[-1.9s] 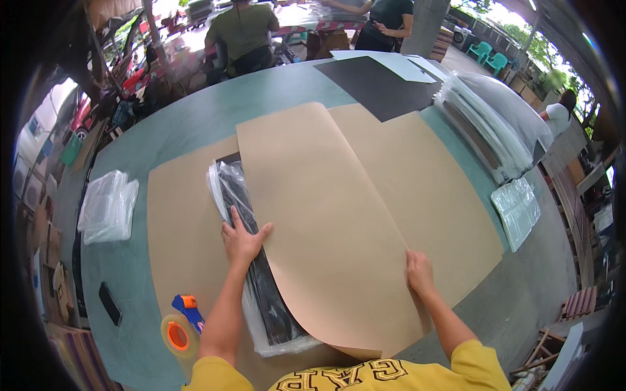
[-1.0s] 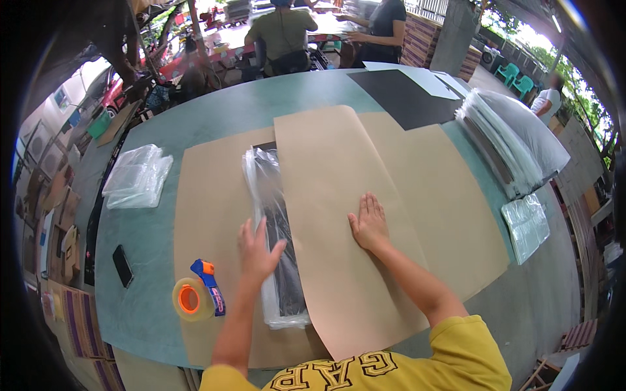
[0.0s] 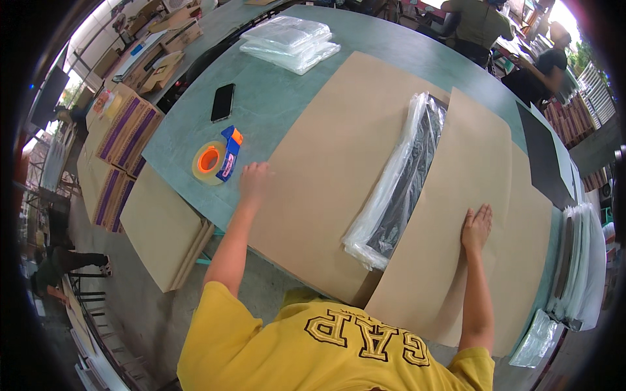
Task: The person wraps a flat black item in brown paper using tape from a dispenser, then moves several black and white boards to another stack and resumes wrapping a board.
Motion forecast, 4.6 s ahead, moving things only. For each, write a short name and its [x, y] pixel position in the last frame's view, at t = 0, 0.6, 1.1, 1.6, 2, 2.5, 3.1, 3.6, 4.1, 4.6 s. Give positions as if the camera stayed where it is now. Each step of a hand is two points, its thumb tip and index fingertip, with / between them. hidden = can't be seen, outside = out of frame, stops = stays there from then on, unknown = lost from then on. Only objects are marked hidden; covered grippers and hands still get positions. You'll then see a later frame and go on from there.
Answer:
brown wrapping paper sheet: [430, 200] [405, 216] [428, 201] [429, 201] [429, 199] [429, 197] [422, 196] [429, 198] [460, 211] [457, 203]
left hand: [269, 177]/[262, 164] [229, 216]/[223, 220] [228, 222]/[225, 221] [223, 222]/[220, 219] [222, 215]/[219, 208] [252, 172]/[251, 177] [289, 114]/[292, 103] [317, 120]/[318, 116] [462, 185]/[453, 182] [457, 220]/[446, 219]
right hand: [470, 210]/[486, 206] [469, 209]/[484, 203] [467, 209]/[483, 206] [463, 209]/[480, 205] [464, 209]/[481, 205] [462, 209]/[480, 205] [457, 208]/[474, 204] [467, 214]/[484, 210] [461, 218]/[476, 205] [463, 220]/[466, 203]

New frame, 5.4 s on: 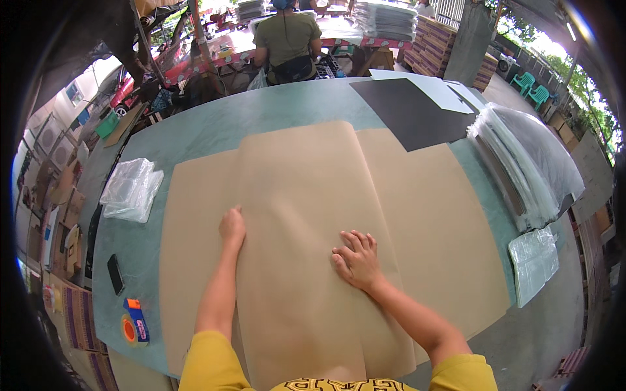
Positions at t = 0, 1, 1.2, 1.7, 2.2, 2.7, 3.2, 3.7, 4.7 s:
blue and orange tape dispenser: [134, 324] [134, 321] [133, 317] [180, 222] [318, 172] [334, 176] [328, 173] [345, 163] [338, 211]
left hand: [237, 211]/[236, 220] [132, 301]/[111, 296] [135, 310]/[113, 306] [173, 214]/[159, 200] [313, 182]/[305, 170] [332, 192]/[326, 177] [340, 187]/[332, 171] [349, 180]/[342, 169] [329, 199]/[320, 197]
right hand: [337, 259]/[337, 254] [340, 250]/[342, 247] [339, 250]/[341, 248] [333, 252]/[336, 250] [337, 255]/[338, 254] [350, 132]/[348, 140] [323, 156]/[319, 149] unknown

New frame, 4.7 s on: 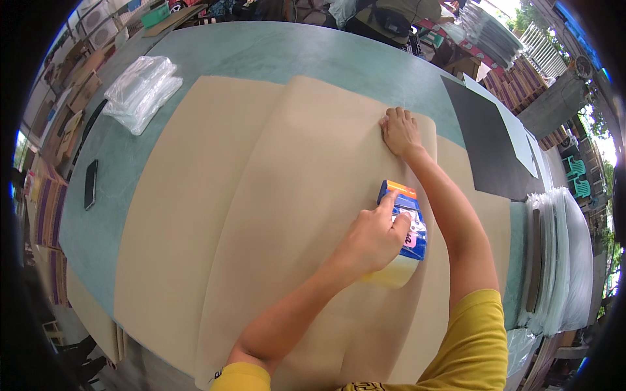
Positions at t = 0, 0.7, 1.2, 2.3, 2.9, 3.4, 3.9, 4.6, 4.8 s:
brown wrapping paper sheet: [318, 220] [318, 220] [318, 220] [318, 220] [318, 220] [294, 195] [300, 201] [327, 211] [329, 222]
blue and orange tape dispenser: [399, 233] [346, 364] outside [111, 282] [141, 292] stops
left hand: [403, 217]/[388, 200] [363, 360]/[338, 323] outside/[309, 378] [135, 283]/[122, 260] outside/[301, 386] [321, 366]/[313, 352] [297, 375]/[298, 360] [300, 289]/[302, 266] [301, 288]/[304, 266]
right hand: [382, 121]/[389, 106] [350, 151]/[370, 125] [306, 275]/[326, 231] [305, 334]/[325, 301] unknown

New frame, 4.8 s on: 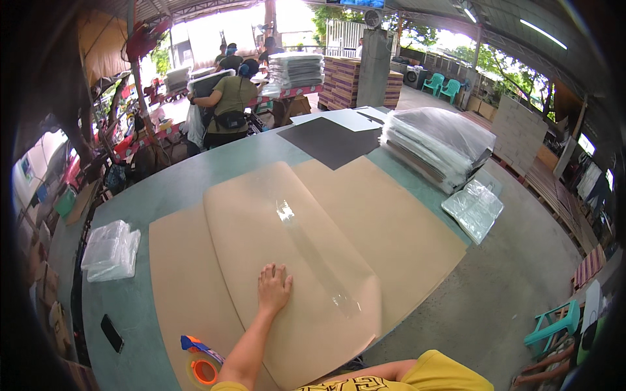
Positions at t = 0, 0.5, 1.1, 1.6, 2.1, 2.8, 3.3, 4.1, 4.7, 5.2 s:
brown wrapping paper sheet: [289, 269] [290, 259] [298, 262] [303, 262] [312, 261] [306, 257] [304, 258] [314, 263] [288, 266] [293, 249]
left hand: [288, 280]/[280, 269] [277, 300]/[274, 294] [335, 378]/[320, 362] [253, 340]/[266, 341] [270, 348]/[276, 343] [280, 301]/[275, 290] [283, 348]/[286, 332] [369, 302]/[374, 289] [299, 359]/[301, 351] [283, 341]/[284, 335]
right hand: [316, 365]/[311, 359] [336, 362]/[332, 358] [337, 350]/[334, 346] [370, 274]/[367, 291] [365, 301]/[360, 312] [309, 281]/[311, 262] [317, 329]/[315, 305] [335, 345]/[332, 327] [334, 341]/[332, 323] [364, 312]/[358, 301]

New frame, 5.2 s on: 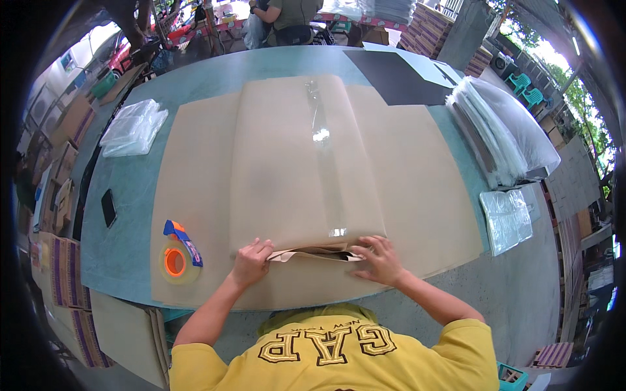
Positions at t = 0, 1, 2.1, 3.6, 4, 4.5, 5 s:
brown wrapping paper sheet: [303, 161] [305, 164] [317, 149] [312, 168] [295, 169] [295, 169] [313, 163]
blue and orange tape dispenser: [180, 253] [180, 253] [324, 211] [253, 212] [223, 191] [158, 237] [165, 239]
left hand: [265, 256]/[269, 251] [265, 226]/[250, 221] [311, 224]/[333, 217] [256, 221]/[263, 209] [226, 231]/[231, 225] [175, 243]/[171, 223] [219, 253]/[213, 241]
right hand: [357, 262]/[356, 248] [306, 235]/[305, 235] [342, 213]/[328, 210] [285, 237]/[297, 208] [298, 230]/[315, 204] [249, 237]/[257, 206] [319, 289]/[325, 286]

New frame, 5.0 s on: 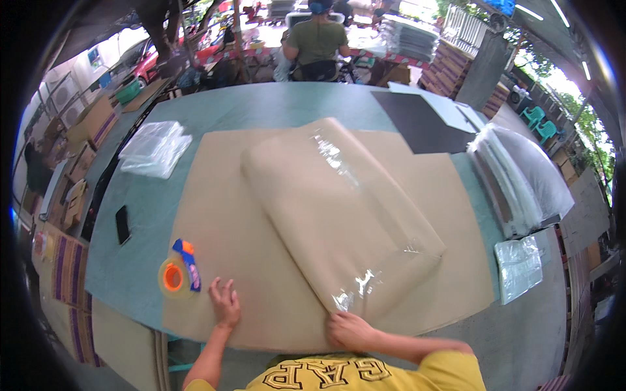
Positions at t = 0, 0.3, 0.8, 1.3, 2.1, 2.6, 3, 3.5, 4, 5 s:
brown wrapping paper sheet: [337, 215] [355, 215] [348, 216] [315, 222] [332, 232] [303, 205] stops
left hand: [233, 291]/[229, 279] [334, 211]/[335, 196] [355, 155]/[346, 159] [267, 171]/[260, 177] [285, 266]/[278, 246] [482, 357]/[488, 351] [527, 309]/[530, 305] [558, 283]/[558, 281] [543, 214]/[541, 213] [468, 112]/[467, 110]
right hand: [332, 336]/[338, 333] [386, 320]/[392, 331] [376, 301]/[358, 307] [390, 232]/[395, 232] [397, 314]/[399, 304] [482, 380]/[473, 386] [498, 371]/[495, 372] [520, 347]/[517, 349] [545, 242]/[544, 243] [483, 118]/[480, 118]

